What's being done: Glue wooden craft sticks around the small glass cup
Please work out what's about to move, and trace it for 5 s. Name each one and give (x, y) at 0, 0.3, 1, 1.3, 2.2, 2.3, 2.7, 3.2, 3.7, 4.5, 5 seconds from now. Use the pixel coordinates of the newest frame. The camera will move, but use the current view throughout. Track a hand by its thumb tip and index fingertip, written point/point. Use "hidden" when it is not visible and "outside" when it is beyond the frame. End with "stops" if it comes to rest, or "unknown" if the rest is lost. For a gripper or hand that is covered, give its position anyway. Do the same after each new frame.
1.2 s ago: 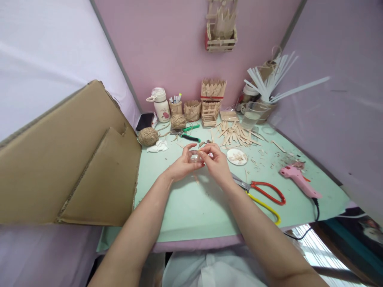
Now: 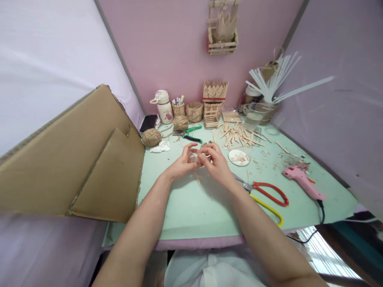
small glass cup with craft sticks glued on: (195, 157) (194, 157) (191, 156) (183, 147) (184, 152) (186, 154) (193, 159) stops
wooden craft stick: (197, 178) (197, 178) (197, 178) (197, 178) (200, 170) (201, 165) (196, 156) (193, 154) stops
left hand: (202, 162)/(198, 145) (201, 162)/(198, 145) (199, 159)/(194, 142) (189, 152)/(182, 136) (190, 155)/(186, 141) (191, 156)/(189, 142) (198, 163)/(199, 148) (198, 162)/(198, 149) (199, 162)/(198, 150) (199, 161)/(198, 149) (199, 159)/(197, 149)
right hand: (200, 155)/(196, 154) (198, 158)/(196, 155) (205, 160)/(206, 145) (229, 142)/(227, 143) (208, 164)/(205, 169) (209, 158)/(207, 163) (200, 154)/(200, 159) (197, 152)/(197, 150) (196, 151)/(195, 149) (198, 151)/(197, 150) (196, 150)/(194, 147)

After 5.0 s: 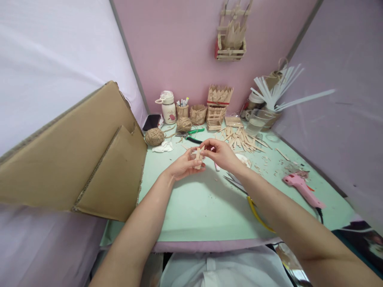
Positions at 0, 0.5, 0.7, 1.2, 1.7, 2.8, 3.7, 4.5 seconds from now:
small glass cup with craft sticks glued on: (197, 158) (198, 157) (198, 157) (197, 158) (196, 158) (173, 143) (190, 149) (190, 148)
wooden craft stick: (200, 153) (200, 152) (200, 152) (200, 151) (201, 151) (191, 140) (196, 155) (196, 152)
left hand: (204, 161)/(201, 151) (204, 161)/(201, 150) (204, 161)/(201, 151) (205, 162)/(202, 148) (205, 163)/(202, 148) (182, 143)/(177, 134) (198, 154)/(193, 143) (199, 154)/(194, 141)
right hand: (201, 152)/(199, 149) (200, 149)/(199, 147) (200, 149)/(199, 147) (200, 149)/(201, 151) (200, 150)/(200, 152) (193, 145)/(196, 148) (196, 157)/(197, 158) (195, 157)/(197, 160)

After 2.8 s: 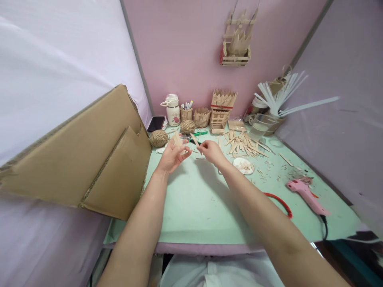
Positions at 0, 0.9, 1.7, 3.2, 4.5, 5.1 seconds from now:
small glass cup with craft sticks glued on: (178, 144) (194, 150) (195, 150) (188, 150) (187, 147) (190, 148)
wooden craft stick: (196, 142) (199, 156) (199, 154) (222, 148) (207, 140) (204, 143)
left hand: (187, 145)/(182, 136) (203, 156)/(197, 145) (203, 156)/(198, 143) (194, 156)/(195, 141) (195, 151)/(194, 139) (196, 153)/(196, 140)
right hand: (196, 147)/(200, 151) (200, 159)/(200, 160) (199, 158)/(201, 162) (227, 151)/(225, 150) (213, 146)/(212, 143) unknown

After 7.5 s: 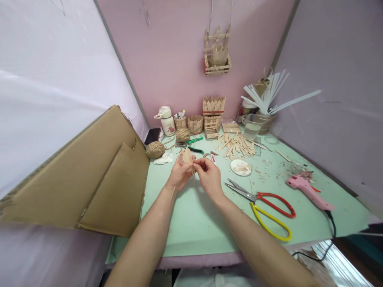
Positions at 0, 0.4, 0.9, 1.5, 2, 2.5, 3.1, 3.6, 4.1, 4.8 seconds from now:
small glass cup with craft sticks glued on: (187, 158) (188, 159) (186, 157) (193, 162) (193, 161) (194, 161) (194, 162) (193, 164) (194, 163) (197, 165)
wooden craft stick: (191, 161) (193, 163) (195, 174) (198, 165) (198, 163) (199, 163) (199, 164) (201, 164) (200, 162) (208, 161)
left hand: (194, 163)/(189, 152) (195, 163)/(190, 152) (192, 162)/(188, 153) (200, 166)/(197, 157) (200, 166)/(195, 156) (200, 167)/(197, 156) (200, 169)/(198, 157) (200, 168)/(198, 156) (202, 168)/(199, 156) (204, 171)/(200, 157)
right hand: (195, 164)/(194, 163) (196, 167)/(195, 165) (194, 177)/(196, 176) (201, 165)/(199, 164) (200, 166)/(199, 165) (200, 166)/(200, 166) (200, 167)/(201, 165) (203, 165)/(203, 164) (202, 166)/(203, 165) (204, 163)/(205, 156)

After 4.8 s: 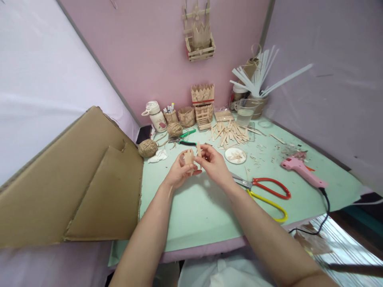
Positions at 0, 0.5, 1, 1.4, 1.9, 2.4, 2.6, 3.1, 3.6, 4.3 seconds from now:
wooden craft stick: (199, 155) (206, 153) (206, 153) (205, 154) (197, 158) (192, 163) stops
right hand: (195, 157)/(196, 150) (200, 157)/(199, 159) (199, 157)/(198, 159) (201, 155)/(195, 153) (196, 159)/(197, 159) (196, 161)/(194, 162) (196, 161)/(194, 161) (194, 160)/(194, 162) (195, 161)/(194, 162) (193, 160)/(194, 158)

